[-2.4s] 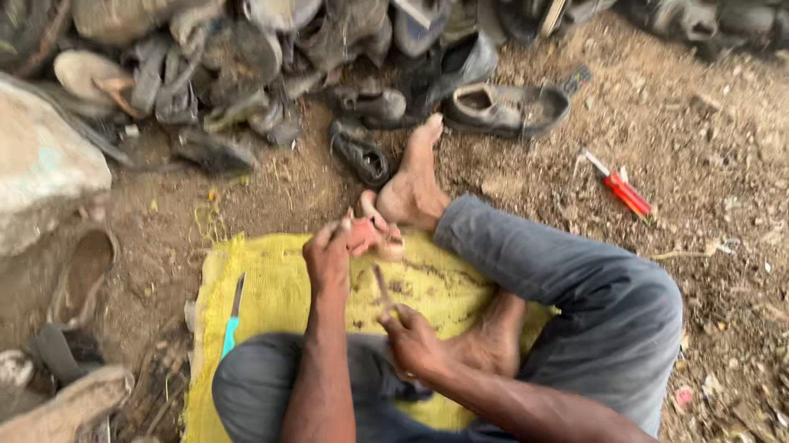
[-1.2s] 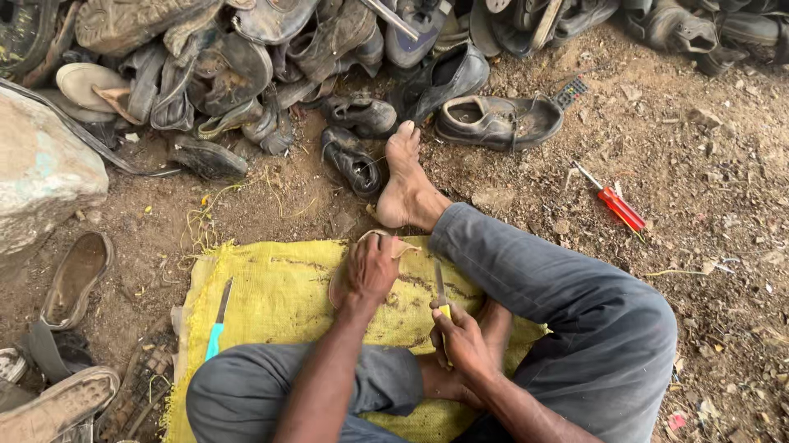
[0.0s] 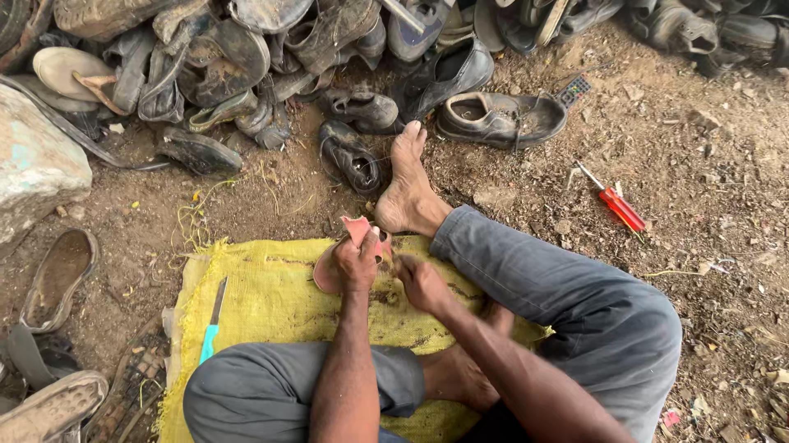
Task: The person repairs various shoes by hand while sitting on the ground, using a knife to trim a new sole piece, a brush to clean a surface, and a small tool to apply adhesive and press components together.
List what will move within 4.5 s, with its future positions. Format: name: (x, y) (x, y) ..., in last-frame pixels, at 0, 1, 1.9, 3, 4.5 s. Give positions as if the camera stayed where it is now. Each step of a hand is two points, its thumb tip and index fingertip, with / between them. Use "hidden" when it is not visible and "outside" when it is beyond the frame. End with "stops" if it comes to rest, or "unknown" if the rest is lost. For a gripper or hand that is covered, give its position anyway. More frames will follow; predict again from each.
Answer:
yellow-handled knife: (394, 260) hidden (414, 275) (393, 292) (393, 331)
small white-rimmed sandal sole: (343, 267) (368, 243) (378, 265) (379, 259) (383, 265)
pink and tan sandal upper: (359, 244) (340, 238) (383, 228) (379, 234) (362, 266)
left hand: (370, 229)/(370, 230) (328, 225)/(337, 224) (387, 250)/(381, 257) (386, 250)/(387, 249) (361, 255)/(326, 214)
right hand: (397, 269)/(399, 265) (400, 327)/(400, 322) (419, 280)/(414, 289) (396, 286)/(399, 296) (398, 341)/(393, 350)

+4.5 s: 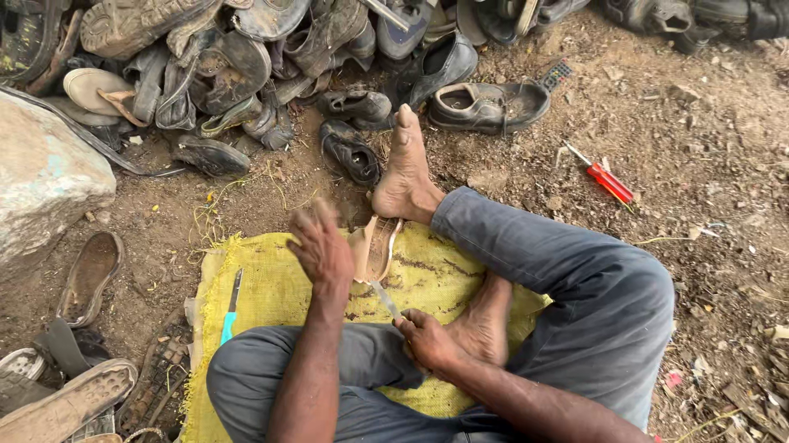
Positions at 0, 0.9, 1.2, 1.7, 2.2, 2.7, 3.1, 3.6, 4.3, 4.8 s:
yellow-handled knife: (393, 310) (383, 222) (379, 228) (385, 262) (373, 260) (347, 250) (354, 293) (378, 292) (349, 278) (414, 290)
small white-rimmed sandal sole: (381, 249) (374, 248) (374, 246) (377, 245) (368, 241) (364, 233) (354, 260) stops
pink and tan sandal upper: (361, 250) (347, 219) (347, 224) (346, 232) (334, 238) (322, 251) (293, 280) (327, 290) (325, 292) (212, 240)
left hand: (359, 240)/(324, 202) (360, 221)/(359, 225) (358, 222)/(356, 222) (351, 225)/(351, 232) (320, 217)/(316, 220) (304, 226)/(301, 227) (262, 245)/(262, 249) (321, 269)/(317, 264) (324, 280)/(316, 275) (339, 296)/(328, 290)
right hand: (398, 319)/(394, 328) (395, 238)/(384, 222) (388, 251)/(386, 233) (381, 267)/(376, 254) (376, 268)/(368, 252) (355, 259)/(345, 252) (372, 302)/(362, 287) (378, 303)/(369, 287) (355, 283)/(342, 273) (428, 308)/(418, 288)

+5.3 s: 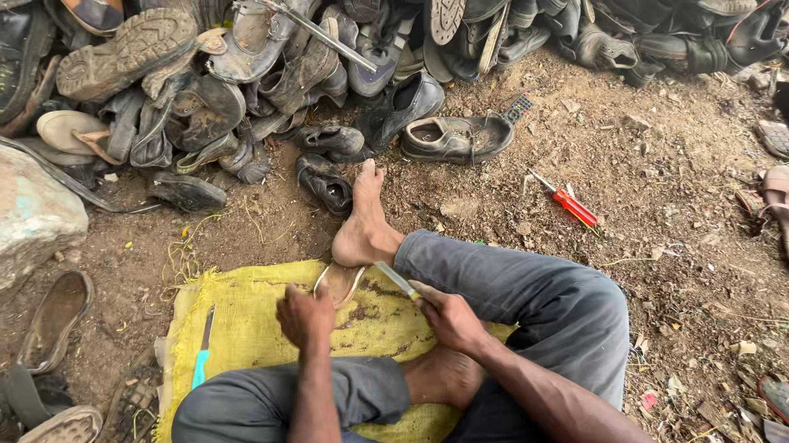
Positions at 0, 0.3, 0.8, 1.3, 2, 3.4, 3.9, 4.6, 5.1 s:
yellow-handled knife: (408, 290) (397, 297) (390, 302) (376, 310) stops
black leather lace-up shoe: (401, 108) (401, 108) (401, 108) (401, 108) (338, 252) (277, 278) (277, 292) stops
red-handled screwdriver: (566, 201) (566, 201) (566, 201) (566, 201) (566, 201) (545, 188) (282, 346) (289, 349) (310, 364)
left hand: (322, 275)/(291, 280) (315, 301)/(323, 310) (270, 293)/(268, 291) (303, 250)/(290, 244) (269, 254)/(249, 217) (166, 271)/(189, 270) (168, 293)/(192, 289) (173, 291)/(196, 287) (188, 292)/(216, 290)
right hand: (419, 304)/(413, 282) (408, 314)/(398, 290) (399, 318)/(395, 305) (406, 93)/(431, 72) (394, 229)/(392, 231) (554, 204)/(546, 211) (275, 368)/(268, 336) (278, 349)/(278, 361) (294, 339)/(275, 367)

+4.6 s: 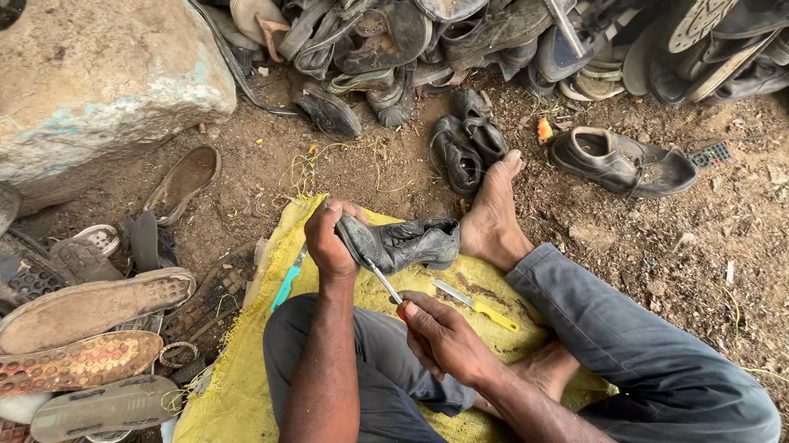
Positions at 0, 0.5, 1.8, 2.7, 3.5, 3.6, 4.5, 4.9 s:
black leather lace-up shoe: (399, 244) (408, 245) (413, 239) (415, 228) (429, 213) (439, 208) (434, 196) (442, 209)
red-handled screwdriver: (401, 304) (417, 327) (409, 326) (418, 293) (451, 260) (468, 248) (454, 236) (465, 284)
left hand: (332, 207)/(349, 212) (353, 216)/(372, 224) (366, 228)/(373, 238) (372, 224)/(379, 238) (419, 199)/(413, 186) (457, 221)/(421, 185) (434, 186)/(410, 149) (464, 223)/(439, 191)
right hand: (409, 305)/(394, 312) (426, 303)/(395, 319) (422, 314)/(403, 333) (424, 281)/(422, 309) (444, 279)/(441, 249) (474, 256)/(466, 221) (454, 256)/(450, 222) (466, 306)/(469, 274)

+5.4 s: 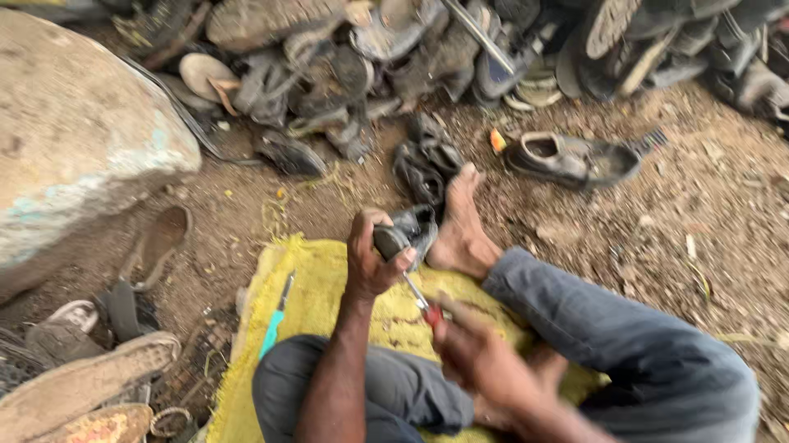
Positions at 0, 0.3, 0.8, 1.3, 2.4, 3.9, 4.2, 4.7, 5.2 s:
black leather lace-up shoe: (406, 236) (392, 232) (386, 230) (388, 235) (394, 233) (403, 214) (429, 219) (410, 188) (418, 189)
red-handled screwdriver: (428, 311) (435, 330) (400, 303) (387, 306) (431, 253) hidden (601, 280) stops
left hand: (409, 252)/(384, 227) (372, 237)/(363, 220) (357, 238)/(353, 224) (338, 223)/(349, 230) (400, 247)/(371, 232) (383, 208)/(382, 184) (438, 240)/(434, 218) (411, 205)/(418, 172) (411, 183)/(420, 171)
right hand: (430, 322)/(418, 289) (416, 331)/(403, 297) (399, 323)/(398, 286) (386, 320)/(385, 286) (424, 268)/(413, 253) (539, 261)/(545, 228) (415, 269)/(431, 189) (397, 228)/(417, 143) (412, 205)/(442, 153)

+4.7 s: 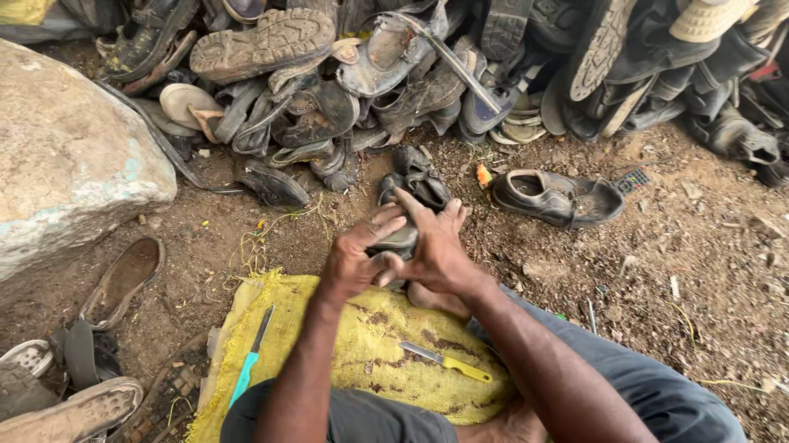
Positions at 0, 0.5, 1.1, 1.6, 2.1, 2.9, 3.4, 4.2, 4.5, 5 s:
black leather lace-up shoe: (396, 240) (404, 243) (396, 265) (375, 272) (362, 259) (360, 243) (369, 311) (359, 300) (355, 321) (302, 317)
left hand: (396, 262)/(404, 224) (396, 240)/(406, 223) (386, 256)/(396, 252) (356, 270)/(367, 270) (305, 221)/(315, 246) (313, 193)/(328, 218) (281, 221)/(295, 233) (287, 204)/(289, 209) (310, 278)/(306, 286) (249, 241)/(265, 267)
right hand: (382, 280)/(405, 190) (398, 263)/(430, 200) (385, 283)/(435, 213) (367, 296)/(378, 303) (414, 337)/(405, 357) (377, 288)/(400, 242) (409, 325)/(425, 262) (384, 362)/(403, 280) (346, 367)/(383, 348) (295, 345)/(306, 324)

